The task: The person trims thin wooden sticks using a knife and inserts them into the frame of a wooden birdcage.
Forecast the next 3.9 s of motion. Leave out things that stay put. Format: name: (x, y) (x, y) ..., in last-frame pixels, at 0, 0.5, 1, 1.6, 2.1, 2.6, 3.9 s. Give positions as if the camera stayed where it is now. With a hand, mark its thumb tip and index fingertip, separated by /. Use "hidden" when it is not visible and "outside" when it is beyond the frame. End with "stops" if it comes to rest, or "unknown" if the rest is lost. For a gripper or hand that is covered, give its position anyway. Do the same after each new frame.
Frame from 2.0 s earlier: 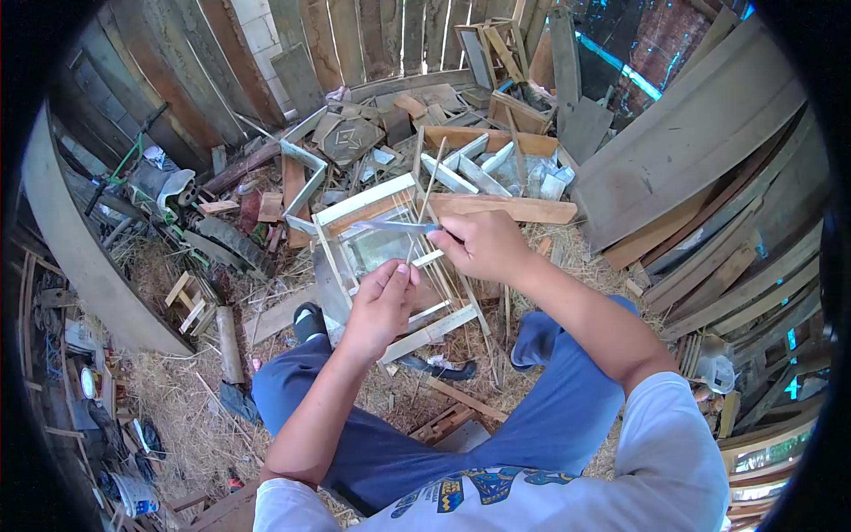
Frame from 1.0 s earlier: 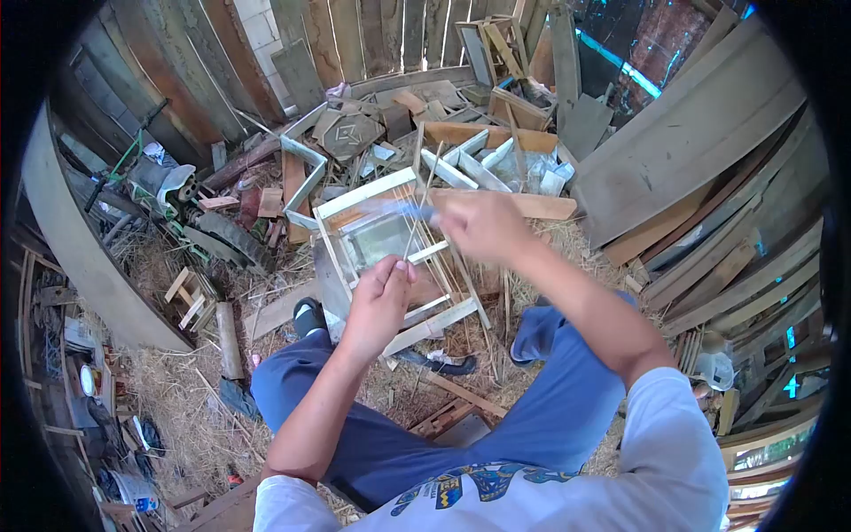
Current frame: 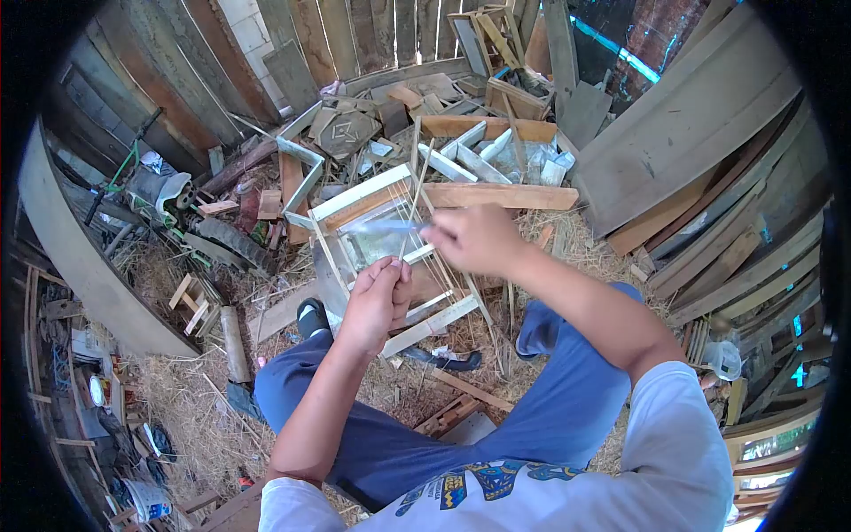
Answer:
knife with a black handle: (406, 227) (400, 229) (425, 177) (430, 177) (400, 231) (412, 205) (425, 191)
right hand: (425, 234)/(448, 239) (416, 240)/(443, 240) (442, 189)/(465, 199) (452, 192)/(470, 203) (417, 240)/(443, 239) (426, 219)/(451, 223) (447, 198)/(464, 209)

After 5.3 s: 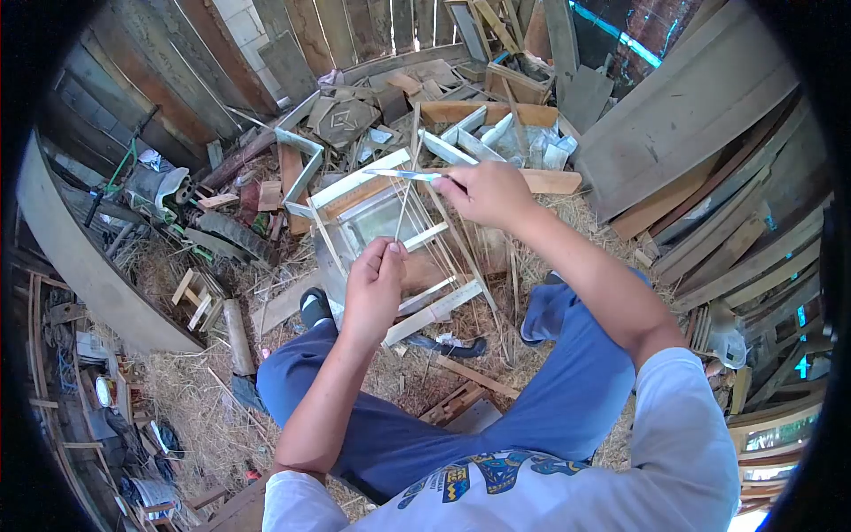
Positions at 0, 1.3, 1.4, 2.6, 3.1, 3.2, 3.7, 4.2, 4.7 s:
knife with a black handle: (423, 176) (426, 177) (421, 188) (428, 192) (450, 150) (434, 159) (411, 211) (420, 194) (446, 153)
thin wooden stick: (408, 186) (414, 192) (417, 193) (429, 189) (427, 184) (428, 186) (424, 185) (426, 185) (434, 188)
right hand: (433, 186)/(458, 193) (434, 192)/(457, 198) (436, 193)/(461, 203) (441, 199)/(465, 204) (466, 158)/(475, 175) (452, 174)/(470, 189) (429, 218)/(456, 219) (439, 202)/(462, 205) (465, 162)/(480, 179)

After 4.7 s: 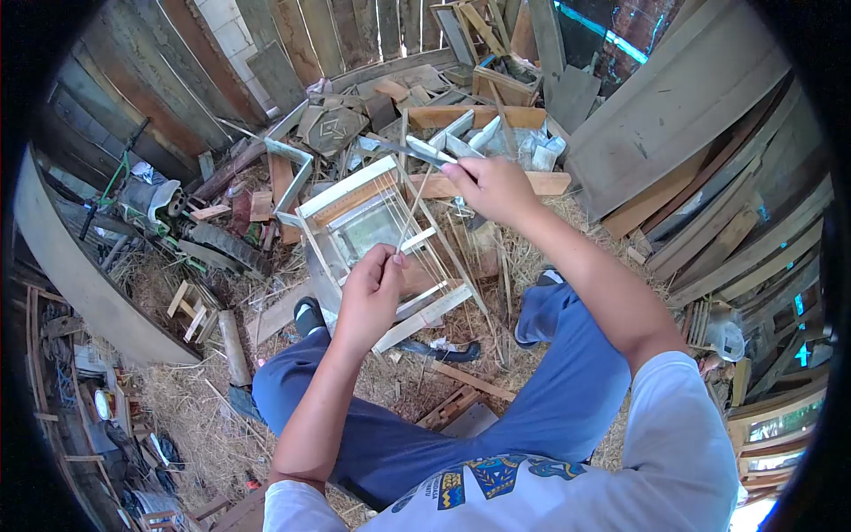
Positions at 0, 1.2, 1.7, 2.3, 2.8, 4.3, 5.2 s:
knife with a black handle: (429, 158) (455, 147) (404, 222) (397, 209) (397, 208) (406, 180) (399, 214)
thin wooden stick: (418, 194) (418, 191) (412, 197) (398, 200) (396, 196) (408, 198) (409, 201)
right hand: (448, 167)/(464, 183) (467, 150)/(470, 166) (417, 231)/(447, 233) (412, 219)/(441, 221) (412, 217)/(442, 219) (423, 194)/(450, 204) (416, 222)/(441, 218)

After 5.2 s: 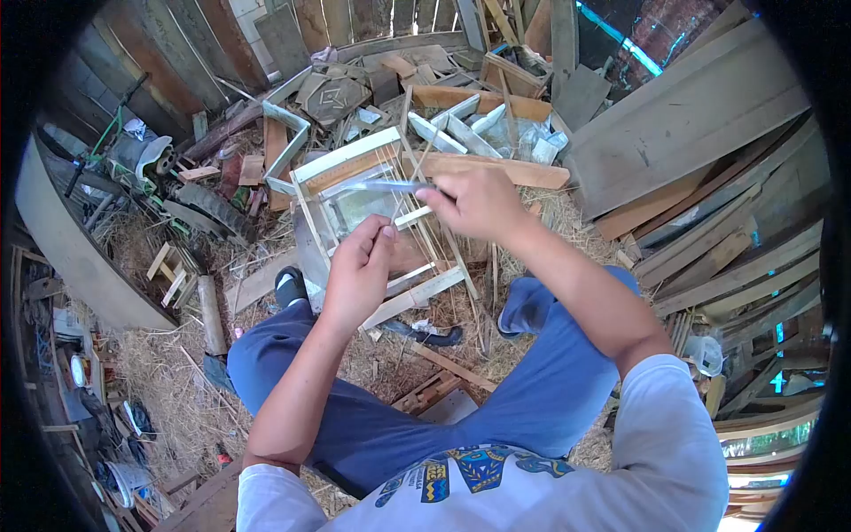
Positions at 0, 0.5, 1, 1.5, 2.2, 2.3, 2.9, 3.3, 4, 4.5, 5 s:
knife with a black handle: (403, 186) (439, 140) (397, 181) (482, 115) (452, 128) (465, 114) (441, 132) (414, 168) (467, 123) (417, 171) (489, 113)
thin wooden stick: (415, 173) (416, 169) (405, 169) (410, 164) (426, 168) (434, 169) (422, 168) stops
left hand: (389, 227)/(397, 237) (389, 227)/(397, 240) (381, 225)/(382, 234) (385, 227)/(392, 242) (395, 229)/(403, 243) (404, 231)/(412, 246) (394, 224)/(407, 243) (390, 225)/(397, 244) stops
right hand: (421, 196)/(444, 195) (452, 153)/(463, 170) (416, 181)/(442, 191) (485, 124)/(489, 143) (460, 138)/(476, 155) (479, 130)/(491, 148) (456, 147)/(465, 160) (435, 178)/(462, 186) (478, 132)/(486, 152) (432, 176)/(459, 183) (491, 121)/(493, 139)

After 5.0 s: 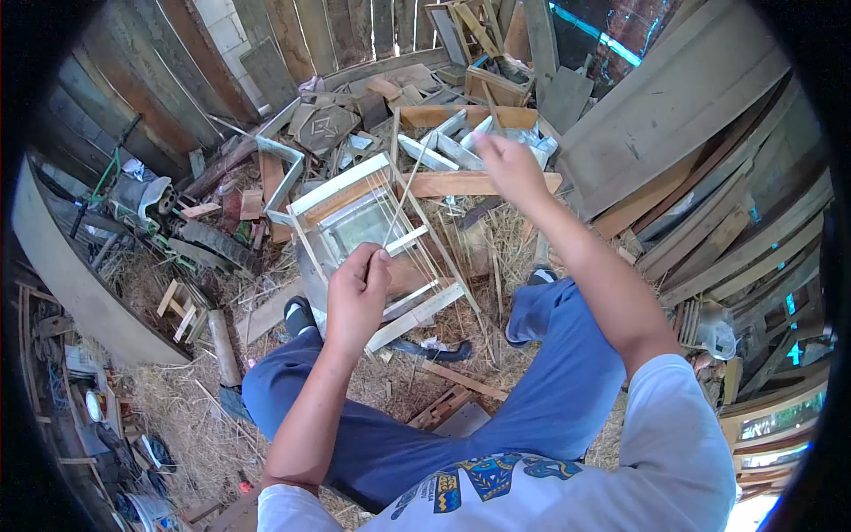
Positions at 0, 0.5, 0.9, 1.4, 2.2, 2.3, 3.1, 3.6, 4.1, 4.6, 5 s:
knife with a black handle: (468, 130) (404, 184) (402, 200) (417, 161) (471, 123) (468, 128) (404, 179) (423, 136) (396, 202) (392, 205) (408, 173)
left hand: (382, 252)/(386, 269) (382, 251)/(387, 267) (386, 256)/(389, 266) (381, 246)/(387, 260) (386, 254)/(396, 272) (382, 251)/(393, 268) (379, 242)/(393, 260) (383, 244)/(396, 259) (382, 247)/(395, 254) (385, 250)/(390, 261) (385, 253)/(390, 263)
right hand: (471, 139)/(476, 155) (416, 208)/(441, 209) (421, 194)/(447, 203) (434, 173)/(454, 185) (474, 125)/(475, 147) (469, 135)/(466, 152) (425, 188)/(430, 180) (445, 148)/(457, 146) (415, 214)/(429, 209) (410, 208)/(429, 208) (421, 191)/(439, 193)

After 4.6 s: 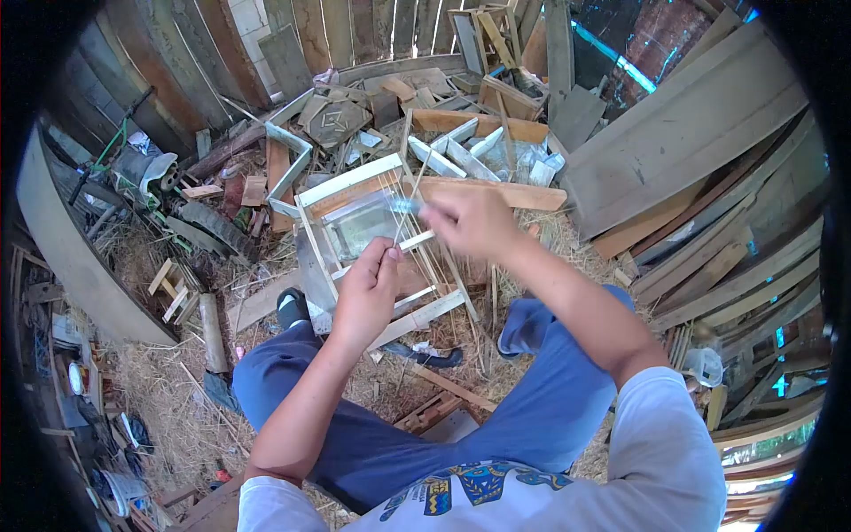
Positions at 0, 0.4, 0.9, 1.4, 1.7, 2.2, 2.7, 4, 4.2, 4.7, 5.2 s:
knife with a black handle: (406, 206) (425, 176) (415, 203) (423, 183) (421, 194) (447, 152) (447, 164) (402, 218) (408, 202) (412, 193) (400, 215)
right hand: (424, 211)/(442, 213) (437, 195)/(453, 200) (434, 211)/(448, 213) (437, 198)/(455, 202) (442, 198)/(461, 206) (459, 164)/(474, 176) (457, 180)/(457, 188) (423, 231)/(443, 231) (424, 216)/(446, 217) (426, 206)/(447, 210) (417, 228)/(438, 225)

